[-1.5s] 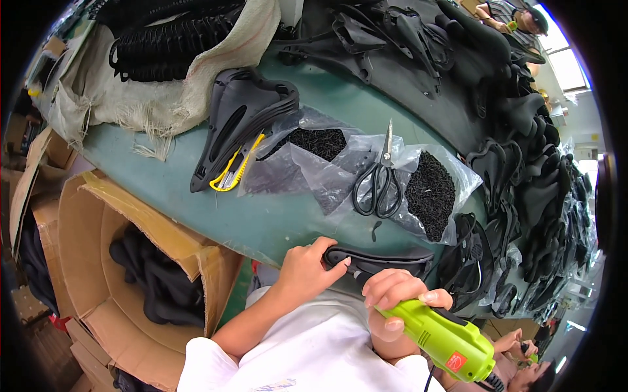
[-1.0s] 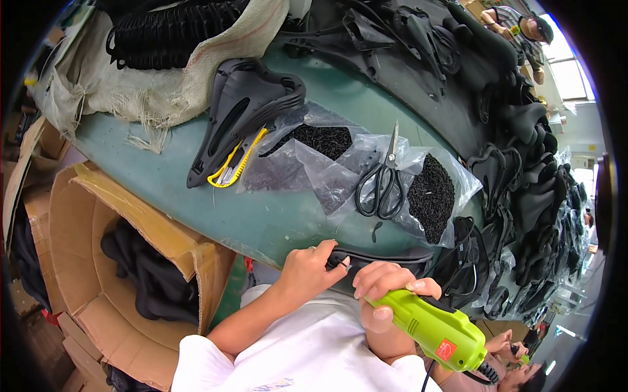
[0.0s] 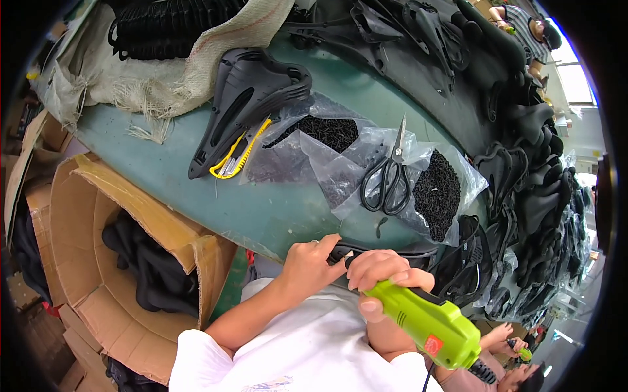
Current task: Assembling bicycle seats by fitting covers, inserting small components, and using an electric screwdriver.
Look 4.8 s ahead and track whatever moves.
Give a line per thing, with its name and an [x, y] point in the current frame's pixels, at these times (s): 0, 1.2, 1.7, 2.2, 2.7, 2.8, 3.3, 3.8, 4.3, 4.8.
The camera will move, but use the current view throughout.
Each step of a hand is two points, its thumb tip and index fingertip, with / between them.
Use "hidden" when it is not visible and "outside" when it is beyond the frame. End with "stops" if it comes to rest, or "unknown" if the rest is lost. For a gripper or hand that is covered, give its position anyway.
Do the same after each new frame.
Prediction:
lime green electric screwdriver: [427, 321] [492, 345] [459, 336] [446, 338] [448, 336] [450, 333] [468, 339] [485, 341] [484, 361] [456, 365]
black bicycle saddle: [383, 258] [378, 272] [399, 272] [399, 272] [399, 272] [399, 272] [399, 272] [401, 275] [401, 277] [396, 276]
left hand: [348, 258]/[336, 239] [338, 258]/[322, 245] [414, 221]/[414, 216] [422, 193]/[420, 188] [421, 204]/[420, 195] [420, 201]/[419, 193] [432, 231]/[431, 224] [414, 284]/[413, 278] [411, 296]/[418, 288] [417, 192]/[418, 186]
right hand: [360, 302]/[403, 275] [455, 367]/[496, 319] [432, 316]/[458, 308] [421, 309]/[452, 309] [427, 309]/[454, 307] [428, 307]/[455, 304] [449, 314]/[470, 308] [471, 328]/[485, 313] [474, 354]/[485, 337] [435, 345]/[453, 338]

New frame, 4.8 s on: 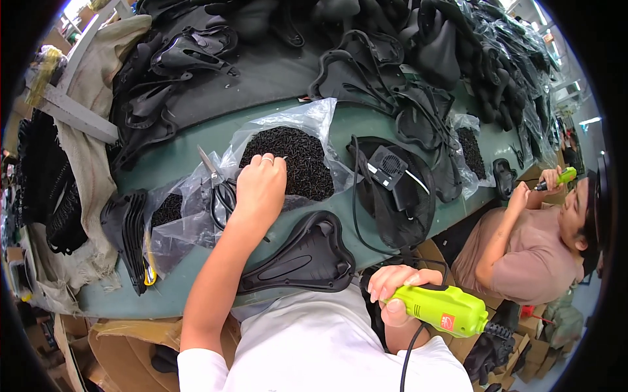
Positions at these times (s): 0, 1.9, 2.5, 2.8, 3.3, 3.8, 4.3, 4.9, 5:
lime green electric screwdriver: [440, 308] [452, 270] [405, 206] [398, 203] [395, 219] [419, 249] [424, 248] [414, 270] [407, 265]
black bicycle saddle: [306, 260] [306, 260] [306, 260] [306, 260] [299, 263] [293, 260] stops
left hand: [280, 175]/[274, 171] [329, 241]/[325, 205] [293, 168]/[288, 168] [299, 168]/[286, 175] [317, 233]/[311, 231] [317, 252]/[312, 247] [317, 259]/[310, 253] [309, 240]/[296, 225] [309, 240]/[297, 225]
right hand: [384, 305]/[411, 280] [398, 268]/[422, 231] [346, 199]/[371, 181] [340, 201]/[363, 180] [330, 219]/[356, 190] [348, 265]/[375, 218] [373, 268]/[383, 222] [345, 272]/[376, 231] [338, 265]/[367, 227]

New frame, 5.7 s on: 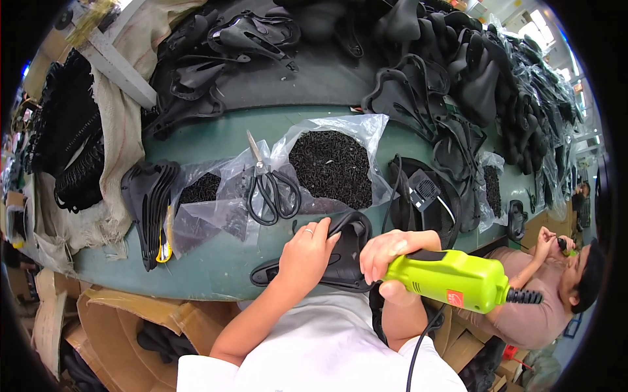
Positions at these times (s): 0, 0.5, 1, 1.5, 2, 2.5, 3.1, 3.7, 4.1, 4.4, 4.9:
lime green electric screwdriver: [444, 278] [423, 278] [427, 275] [460, 296] [460, 317] [443, 324] [464, 319] [468, 316] [450, 311] [435, 301] [400, 306]
left hand: [338, 238]/[328, 221] [328, 178]/[323, 173] [339, 173]/[330, 174] [349, 282]/[346, 278] [354, 294]/[357, 271] [348, 296]/[353, 279] [357, 287]/[359, 272] [328, 175]/[320, 175] [340, 292]/[333, 285] [329, 291]/[323, 276] [309, 262]/[304, 249]
right hand: [376, 284]/[405, 241] [370, 270]/[398, 246] [373, 267]/[401, 245] [405, 304]/[431, 272] [407, 324]/[436, 292] [384, 326]/[414, 297] [402, 328]/[433, 294] [418, 321]/[444, 289] [389, 326]/[415, 289] [372, 321]/[395, 283] [350, 299]/[374, 267]

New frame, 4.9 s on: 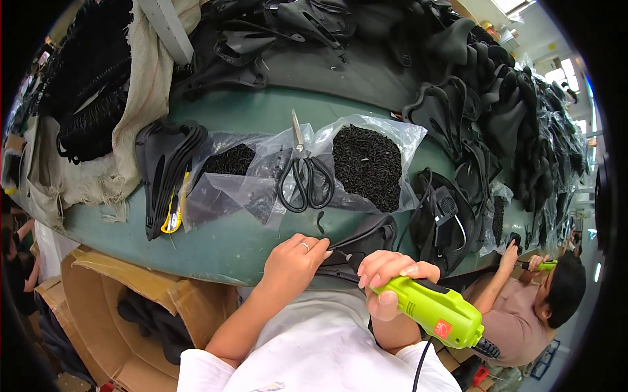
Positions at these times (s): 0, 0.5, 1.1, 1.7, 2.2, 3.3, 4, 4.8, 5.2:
lime green electric screwdriver: [429, 310] [405, 300] [483, 327] [490, 317] [491, 324] [484, 323] [476, 328] [464, 326] [441, 319]
black bicycle saddle: [350, 251] [351, 247] [350, 259] [369, 240] [370, 276] [379, 282] [359, 265] [361, 269] [334, 274]
left hand: [326, 255]/[324, 242] [328, 257]/[325, 244] [353, 306]/[353, 284] [335, 247]/[326, 226] [337, 245]/[340, 229] [356, 173]/[351, 168] [362, 283]/[360, 279] [356, 283]/[364, 250] [344, 259]/[340, 250]
right hand: [383, 299]/[409, 271] [340, 282]/[370, 261] [448, 324]/[473, 290] [464, 312]/[480, 288] [469, 314]/[483, 291] [464, 309]/[477, 289] [447, 320]/[464, 298] [418, 321]/[441, 295] [397, 303]/[422, 283]

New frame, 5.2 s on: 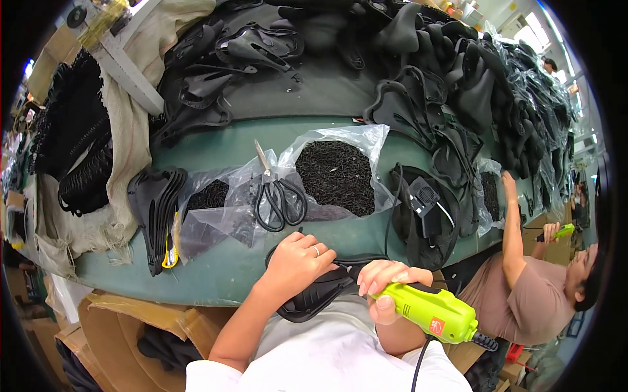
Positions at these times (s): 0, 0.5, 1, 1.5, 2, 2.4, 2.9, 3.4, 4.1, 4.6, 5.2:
lime green electric screwdriver: [426, 310] [401, 299] [403, 286] [461, 309] [471, 291] [446, 274] [443, 284] [439, 281] [439, 276] [444, 278] [454, 270]
black bicycle saddle: [314, 282] [309, 285] [310, 287] [321, 285] [128, 276] hidden hidden hidden hidden hidden hidden
left hand: [331, 268]/[325, 259] [333, 267]/[328, 259] [331, 266]/[328, 259] [325, 264]/[319, 248] [151, 246]/[163, 251] [303, 218]/[294, 223] [322, 189]/[316, 188] [327, 185]/[320, 182] [335, 177]/[326, 180] [351, 279]/[341, 274] [361, 255]/[354, 233]
right hand: [377, 301]/[399, 277] [346, 293]/[370, 268] [342, 281]/[366, 259] [407, 320]/[429, 274] [445, 296]/[458, 261] [414, 274]/[427, 247] [401, 281]/[421, 255] [398, 279]/[418, 253] [397, 272]/[419, 250] [406, 281]/[419, 258] [418, 274]/[429, 250]

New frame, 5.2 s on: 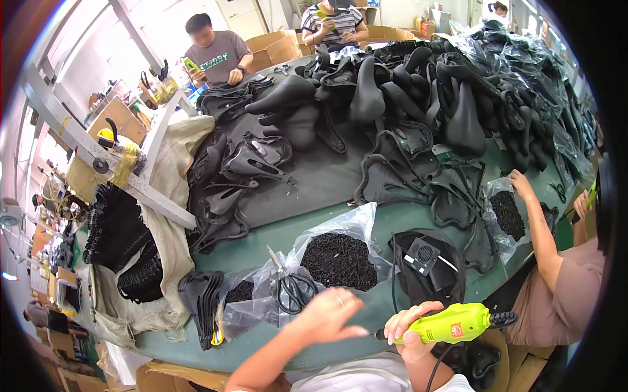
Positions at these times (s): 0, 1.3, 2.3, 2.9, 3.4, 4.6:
lime green electric screwdriver: [446, 324] [453, 337] [476, 344] [477, 350] [481, 362] [482, 346]
black bicycle saddle with green dot: [296, 123] [262, 204] [286, 207] [273, 199] [276, 206] [344, 339]
left hand: [366, 324]/[357, 307] [204, 236]/[192, 218] [261, 298]/[294, 278] [258, 218]/[231, 214] [263, 208]/[236, 190] [302, 372]/[298, 348]
right hand: [404, 336]/[420, 310] [417, 344]/[432, 320] [451, 345]/[465, 316] [448, 353]/[464, 321] [454, 361]/[473, 330] [473, 347]/[479, 320]

